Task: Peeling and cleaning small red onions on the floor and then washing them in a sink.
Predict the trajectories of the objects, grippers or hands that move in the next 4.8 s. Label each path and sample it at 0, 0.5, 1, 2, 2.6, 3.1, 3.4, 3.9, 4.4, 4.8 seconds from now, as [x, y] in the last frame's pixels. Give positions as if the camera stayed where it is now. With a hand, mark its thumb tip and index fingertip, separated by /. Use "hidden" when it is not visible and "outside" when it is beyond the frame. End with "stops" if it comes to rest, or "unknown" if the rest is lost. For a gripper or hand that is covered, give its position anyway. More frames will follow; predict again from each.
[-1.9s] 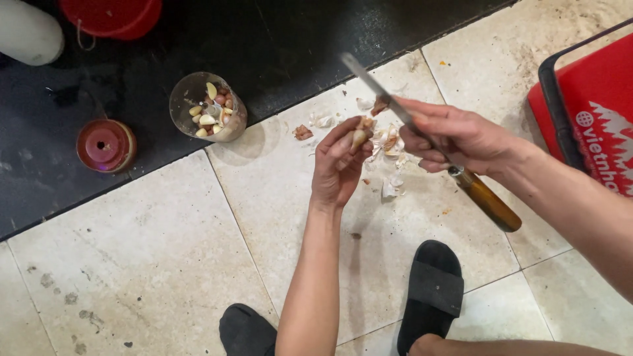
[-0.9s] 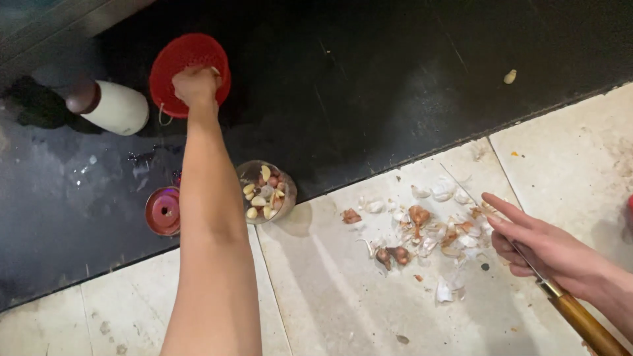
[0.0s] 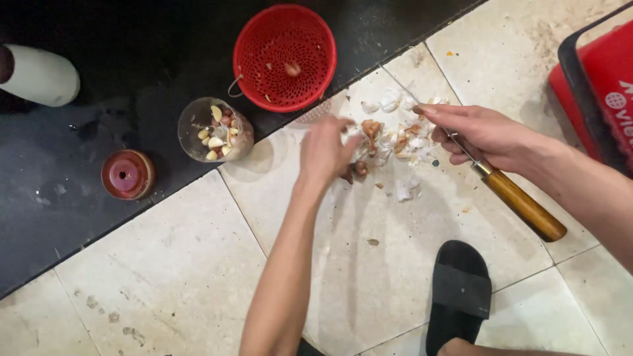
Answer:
knife with wooden handle: [475, 163] [451, 181] [433, 180] [430, 169] [442, 175] [446, 177] [444, 179] [443, 176] [440, 174] [433, 178]
small red onion: [360, 169] [361, 141] [368, 125] hidden [366, 130] [363, 137] [368, 131] [371, 141] [367, 133] [362, 134]
left hand: [359, 138]/[351, 124] [364, 151]/[359, 129] [362, 141]/[364, 120] [361, 149]/[367, 135] [363, 140]/[358, 115] [346, 138]/[353, 115] [356, 136]/[356, 123] [355, 140]/[360, 119] [366, 143]/[359, 122] [367, 147]/[366, 133]
right hand: [429, 113]/[415, 113] [404, 155]/[388, 122] [393, 171]/[376, 115] [394, 172]/[372, 121] [418, 145]/[382, 122] [411, 143]/[394, 124] [410, 147]/[382, 116] [418, 148]/[379, 126] [414, 142]/[380, 112] [390, 171]/[373, 128]

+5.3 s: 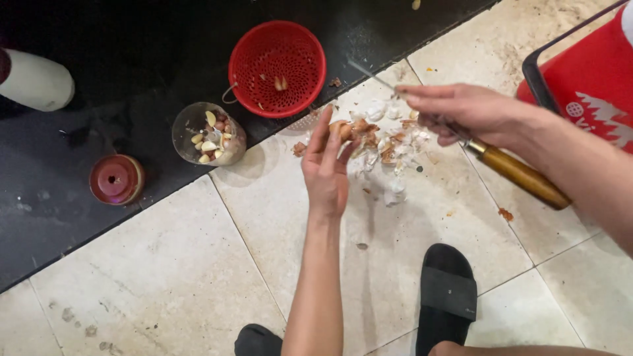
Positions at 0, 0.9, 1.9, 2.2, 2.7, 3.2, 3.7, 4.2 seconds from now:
knife with wooden handle: [463, 136] [429, 172] [405, 174] [401, 174] [402, 162] [413, 166] [424, 160] [413, 170]
small red onion: [341, 131] [295, 98] stops
small red onion: hidden [339, 155] hidden hidden hidden [355, 129] [350, 130] [350, 136]
left hand: [337, 135]/[327, 110] [341, 161]/[338, 153] [335, 141]/[339, 126] [335, 141]/[339, 127] [343, 138]/[340, 122] [345, 132]/[347, 116] [336, 137]/[337, 123] [342, 142]/[343, 127]
right hand: [410, 98]/[395, 88] [381, 154]/[369, 126] [367, 164]/[350, 118] [367, 166]/[349, 119] [372, 152]/[350, 113] [387, 142]/[355, 121] [393, 130]/[371, 105] [383, 149]/[353, 121]

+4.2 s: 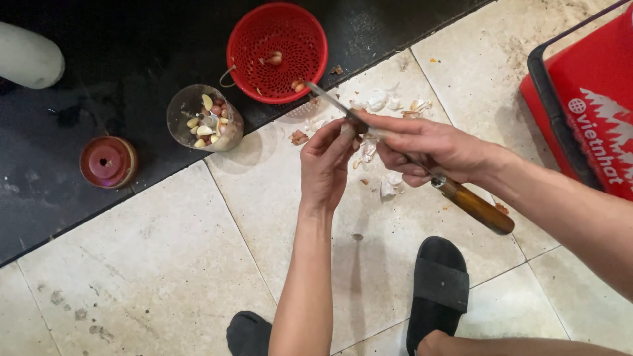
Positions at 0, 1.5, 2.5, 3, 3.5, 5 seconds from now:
knife with wooden handle: [415, 164] [416, 158] [401, 156] [414, 154] [410, 148] [451, 137]
small red onion: [352, 128] [353, 121] [349, 114] [346, 110] [347, 105] [301, 105]
left hand: [344, 133]/[345, 118] [347, 129]/[347, 113] [348, 132]/[348, 116] [349, 122]/[346, 102] [342, 127]/[337, 108] [316, 101]/[302, 91]
right hand: [387, 141]/[356, 112] [384, 134]/[357, 108] [368, 149]/[350, 109] [392, 116]/[354, 103] [392, 110]/[353, 107] [423, 94]/[425, 80]

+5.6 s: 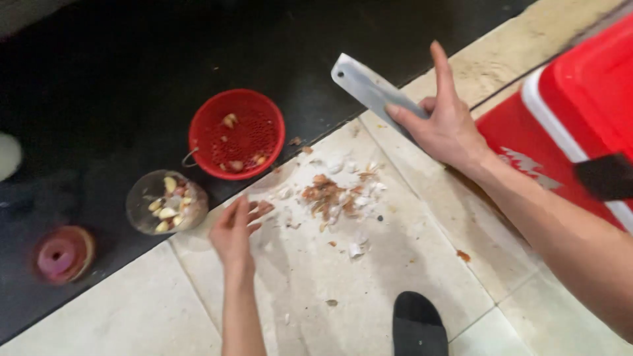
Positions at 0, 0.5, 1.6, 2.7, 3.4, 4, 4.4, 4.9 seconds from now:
knife with wooden handle: [410, 121] outside hidden hidden hidden hidden hidden hidden
pile of onion and garlic peels: [331, 196] [331, 196] [331, 196] [342, 232] [328, 225] [335, 223] [400, 200] [425, 196]
left hand: [244, 201]/[247, 199] [185, 201]/[213, 201] [239, 198]/[226, 189] [329, 252]/[302, 216] [330, 227]/[321, 212] [282, 229]/[272, 217] [378, 221]/[355, 193] [362, 213]/[362, 181]
right hand: [395, 112]/[444, 43] [620, 59]/[604, 63] [317, 118]/[314, 96] [351, 242]/[345, 192] [321, 252]/[321, 199] [309, 226]/[325, 225] [393, 173]/[386, 172] [419, 166]/[420, 179]

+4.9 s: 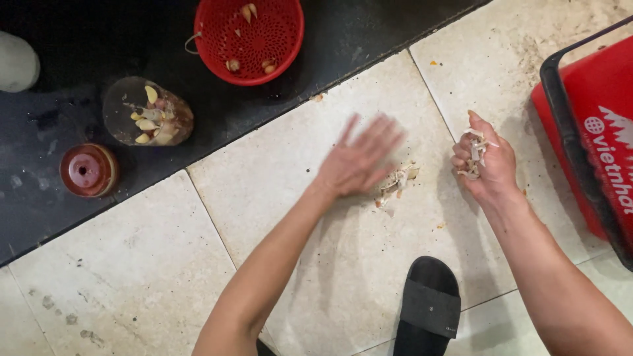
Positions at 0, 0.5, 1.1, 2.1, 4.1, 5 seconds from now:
pile of onion and garlic peels: [474, 153] [465, 157] [462, 144] [466, 155] hidden hidden
left hand: [393, 165]/[400, 127] [337, 207]/[333, 177] [419, 172]/[387, 144] [409, 195]/[391, 183] unknown
right hand: [476, 116]/[474, 133] [461, 124]/[453, 120] [459, 107]/[456, 120] [465, 119]/[461, 127] unknown

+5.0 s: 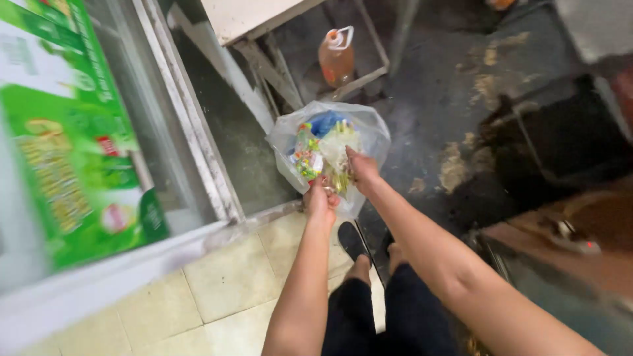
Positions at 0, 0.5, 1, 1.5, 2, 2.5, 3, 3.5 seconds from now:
round reddish chopper lid: [417, 326] [417, 326] [417, 326] [417, 326] [417, 326] [419, 323] outside outside
pile of onion and garlic peels: [350, 170] [322, 161] [355, 160] hidden hidden hidden hidden hidden
left hand: [321, 179]/[324, 183] [315, 165]/[314, 167] [305, 137]/[318, 132] [459, 231]/[458, 198] outside/[445, 351] [421, 344]/[441, 329] outside outside
right hand: [346, 149]/[342, 160] [329, 140]/[326, 140] [318, 148]/[314, 139] [456, 245]/[457, 235] outside outside outside outside

